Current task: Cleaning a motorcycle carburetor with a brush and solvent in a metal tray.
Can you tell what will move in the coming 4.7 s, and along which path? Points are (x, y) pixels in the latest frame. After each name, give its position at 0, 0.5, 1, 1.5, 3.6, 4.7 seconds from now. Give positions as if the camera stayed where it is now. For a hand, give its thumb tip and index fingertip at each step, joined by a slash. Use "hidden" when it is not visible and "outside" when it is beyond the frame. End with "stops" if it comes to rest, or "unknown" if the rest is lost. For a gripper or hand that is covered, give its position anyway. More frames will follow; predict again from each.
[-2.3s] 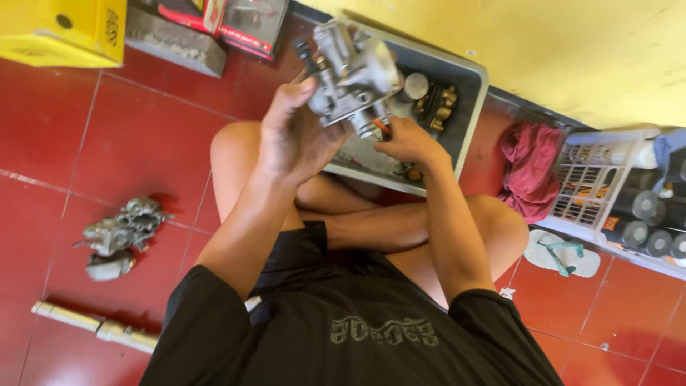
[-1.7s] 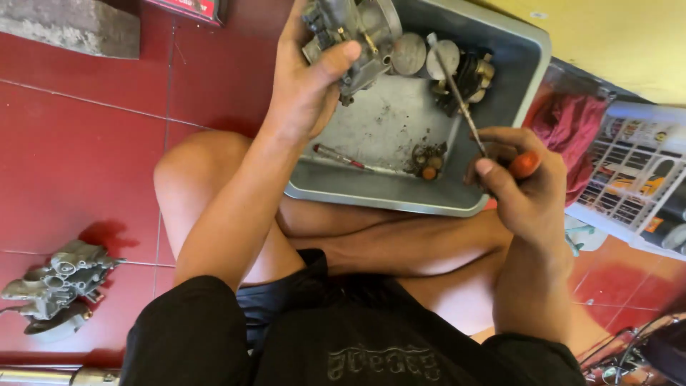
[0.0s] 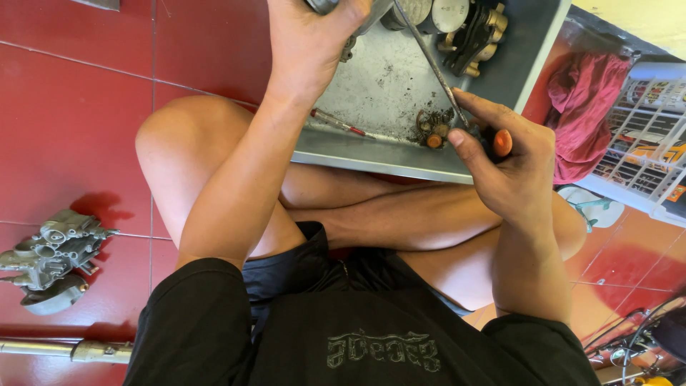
silver carburetor with flared intake: (345, 11) (346, 7) (349, 9) (386, 21) (367, 15) (384, 15)
small orange-handled brush: (499, 143) (504, 139) (487, 150) (482, 120) (402, 81) (402, 81)
long dark-handled screwdriver: (448, 94) (448, 97) (452, 88) (448, 91) (541, 99) (450, 104)
left hand: (366, 0)/outside outside outside (407, 27)/outside outside outside
right hand: (453, 139)/(459, 98) (466, 130)/(457, 102) (446, 123)/(459, 92) (454, 122)/(450, 104) (549, 113)/(550, 85) (460, 122)/(453, 76)

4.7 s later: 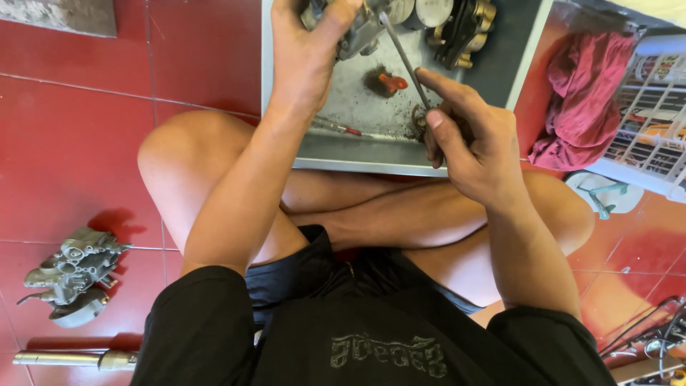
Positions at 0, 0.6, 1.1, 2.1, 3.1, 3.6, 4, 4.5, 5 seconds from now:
silver carburetor with flared intake: (352, 24) (361, 24) (360, 24) (375, 34) (412, 50) (413, 59) (412, 58) (395, 42) (409, 70)
long dark-handled screwdriver: (424, 102) (417, 103) (427, 122) (444, 92) hidden hidden hidden hidden hidden
small brass screw: hidden (373, 18) (386, 34) hidden (434, 65) (433, 71) (436, 74) (439, 67) (459, 58)
left hand: (352, 4)/outside (359, 14)/outside (373, 29)/outside (393, 48)/(368, 10) (435, 78)/(411, 9) (437, 85)/(417, 25) (434, 87)/(414, 18) (364, 20)/outside (423, 89)/(433, 46)
right hand: (434, 119)/(422, 74) (418, 115)/(414, 78) (424, 112)/(400, 85) (429, 87)/(438, 86) (441, 69)/(451, 65) (436, 78)/(443, 71) (433, 84)/(452, 77) (443, 82)/(451, 77) (468, 70)/(477, 59)

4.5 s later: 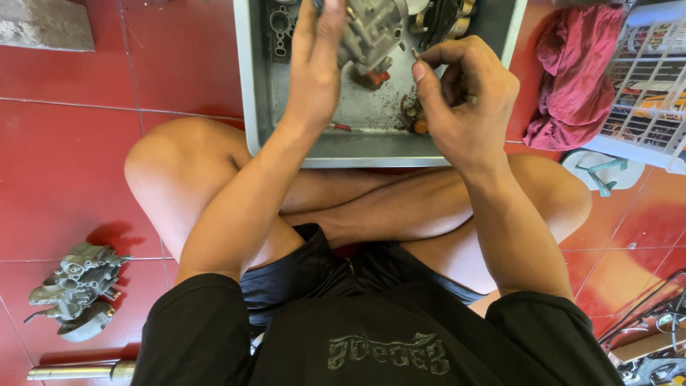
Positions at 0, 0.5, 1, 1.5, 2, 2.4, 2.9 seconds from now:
silver carburetor with flared intake: (370, 32) (386, 59) (393, 68) (397, 72) (396, 72) (366, 37) (347, 51)
long dark-handled screwdriver: hidden hidden hidden hidden hidden (482, 76) (445, 58)
small brass screw: (416, 54) (434, 43) (423, 47) (427, 53) (426, 53) hidden hidden
left hand: (335, 11)/outside (403, 78)/(406, 32) (397, 74)/(414, 43) (409, 74)/(416, 49) (407, 70)/(416, 46) (379, 37)/outside (318, 2)/(370, 15)
right hand: (421, 69)/(428, 63) (445, 55)/(451, 43) (430, 63)/(429, 48) (438, 53)/(442, 69) (437, 59)/(437, 70) (449, 66)/(464, 24) (435, 55)/(441, 51)

